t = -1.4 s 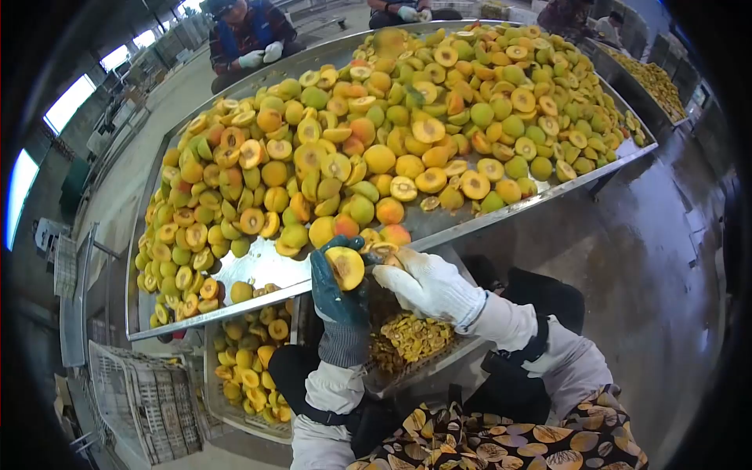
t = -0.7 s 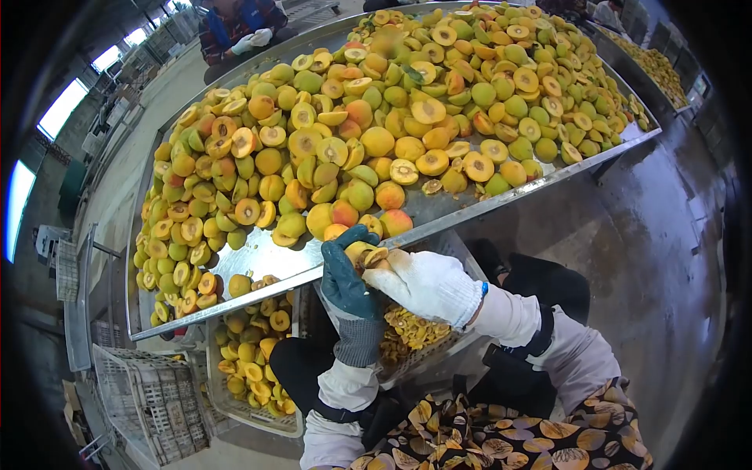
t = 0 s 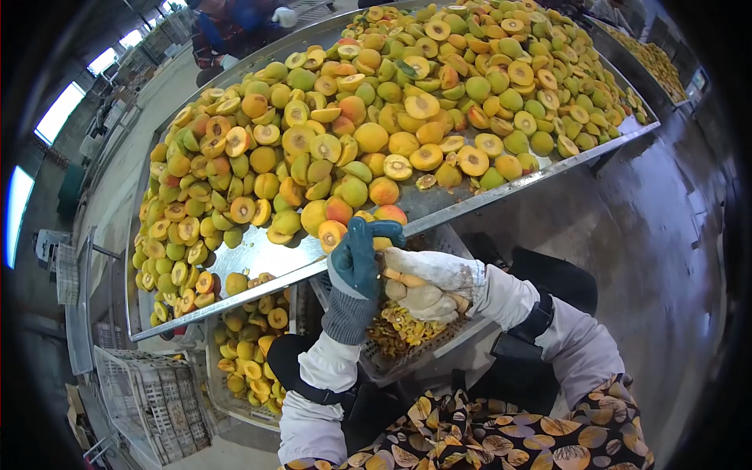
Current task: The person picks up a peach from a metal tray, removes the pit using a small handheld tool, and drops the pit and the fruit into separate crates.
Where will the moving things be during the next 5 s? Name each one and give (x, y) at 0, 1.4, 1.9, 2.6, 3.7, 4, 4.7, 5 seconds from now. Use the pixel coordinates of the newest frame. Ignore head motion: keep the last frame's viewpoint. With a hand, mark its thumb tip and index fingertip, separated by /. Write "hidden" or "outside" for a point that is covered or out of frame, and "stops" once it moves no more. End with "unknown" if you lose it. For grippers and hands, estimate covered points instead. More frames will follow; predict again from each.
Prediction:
small metal pitting tool: (397, 276) (324, 243) (342, 248) (361, 246) (388, 234) (395, 241) (404, 238) (389, 251)
yellow peach half: hidden (294, 232) (326, 242) (349, 243) (364, 237) (382, 242) (363, 244) (367, 247)
left hand: (357, 226)/(391, 234) (269, 225)/(288, 205) (296, 232)/(321, 216) (337, 235)/(340, 218) (345, 233)/(355, 213) (386, 251)/(371, 227) (377, 246)/(344, 216) (378, 235)/(363, 218)
right hand: (392, 252)/(401, 295) (333, 258)/(349, 280) (336, 267)/(362, 255) (358, 271)/(365, 260) (376, 268)/(398, 232) (391, 261)/(396, 231) (395, 259)/(410, 243) (384, 272)/(400, 253)

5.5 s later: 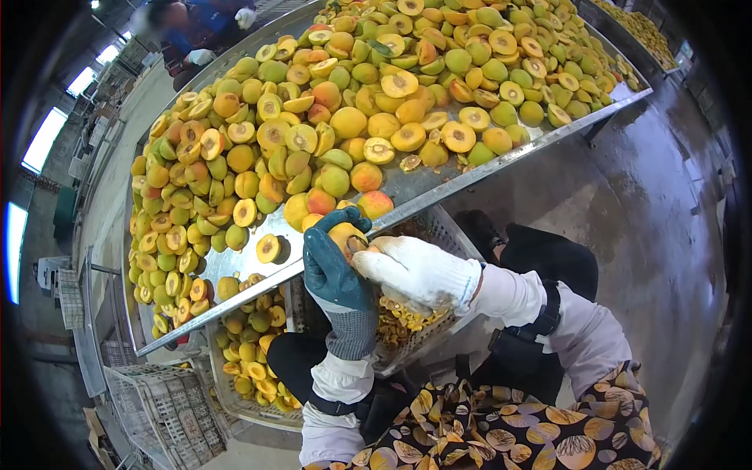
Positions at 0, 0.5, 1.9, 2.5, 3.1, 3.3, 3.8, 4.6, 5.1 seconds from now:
small metal pitting tool: (362, 247) (372, 248) (371, 266) (364, 270) (337, 264) (341, 262) (350, 260) (386, 282) (364, 264)
yellow peach half: (347, 241) (361, 240) (363, 248) hidden hidden hidden hidden hidden hidden
small yellow peach half: (268, 248) (268, 248) (268, 248) (269, 234) (316, 256) (318, 254) (331, 251) hidden hidden
large orange-yellow peach half: (298, 210) (298, 210) (298, 210) (298, 210) (298, 210) (298, 210) (298, 210) (298, 210) (269, 227)
left hand: (319, 236)/(347, 219) (332, 240)/(353, 216) (337, 229)/(366, 234) (282, 234)/(266, 233) (282, 252)/(320, 230) (287, 255)/(323, 232) (308, 247)/(339, 231) (264, 260)/(252, 238) (283, 237)/(260, 214)
right hand: (361, 267)/(366, 274) (370, 264)/(386, 279) (363, 283)/(390, 282) (357, 288)/(373, 290) (335, 285)/(346, 280) (337, 282)/(344, 266) (344, 268)/(366, 304) (385, 300)/(402, 290) (362, 283)/(382, 275)

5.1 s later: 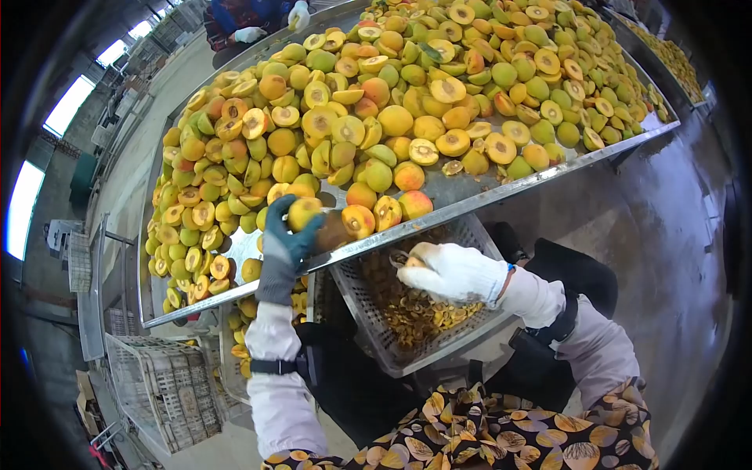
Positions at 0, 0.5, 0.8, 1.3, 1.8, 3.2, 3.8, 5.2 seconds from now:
small metal pitting tool: (405, 260) (384, 240) (386, 241) (388, 240) (414, 240) (383, 249) (385, 249) (404, 280)
large orange-yellow peach half: (305, 214) (365, 237) (370, 239) (369, 237) (386, 247) (364, 243) (362, 239) (393, 244)
left hand: (320, 225)/(298, 200) (355, 236)/(348, 211) (365, 236)/(354, 217) (381, 248)/(344, 218) (376, 244)/(374, 226) (345, 246)/(345, 223) (351, 244)/(340, 216) (372, 239)/(386, 221)
right hand: (403, 278)/(419, 273) (384, 259)/(406, 252) (382, 264)/(406, 257) (386, 273)/(405, 238) (407, 255)/(414, 239) (380, 273)/(396, 261) (376, 270)/(390, 277) (395, 260)/(408, 298)

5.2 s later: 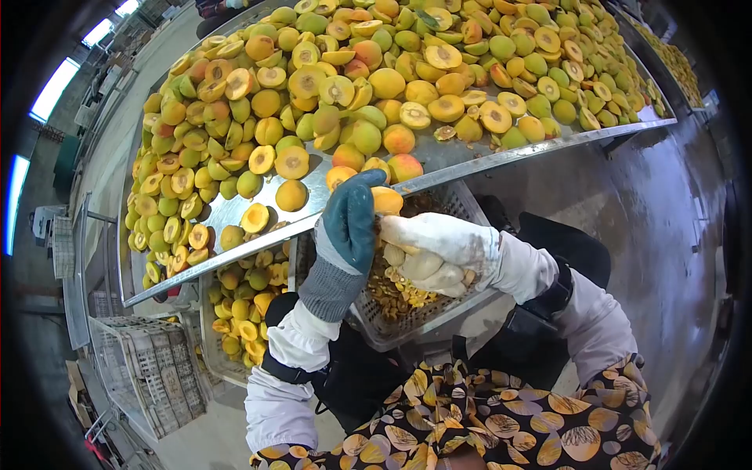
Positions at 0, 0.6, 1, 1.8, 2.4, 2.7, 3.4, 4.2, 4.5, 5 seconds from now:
small metal pitting tool: (395, 243) (400, 219) (404, 254) (388, 252) (364, 220) (364, 221) (362, 229) (388, 236) (356, 209) (388, 230)
large orange-yellow peach half: (384, 202) (293, 256) hidden hidden hidden hidden hidden hidden hidden hidden
orange peach half: (255, 217) (255, 217) (257, 212) (237, 188) (345, 215) (349, 209) (355, 216) (234, 271) hidden hidden
peach pit with yellow flesh: hidden (388, 210) (392, 251) (373, 246) hidden hidden hidden hidden hidden hidden
left hand: (361, 196)/(377, 179) (284, 237)/(301, 225) (260, 217)/(242, 210) (247, 185)/(236, 183) (330, 201)/(344, 191) (311, 205)/(347, 188) (317, 207)/(365, 199) (201, 252)/(236, 245) (354, 239)/(343, 214) (227, 228)/(213, 228)
right hand: (386, 221)/(399, 263) (392, 261)/(405, 241) (403, 271)/(422, 254) (386, 271)/(402, 256) (362, 236)/(378, 241) (365, 244)/(371, 235) (361, 240)/(376, 271) (384, 264)/(399, 244) (351, 247)/(362, 210) (384, 251)/(403, 235)

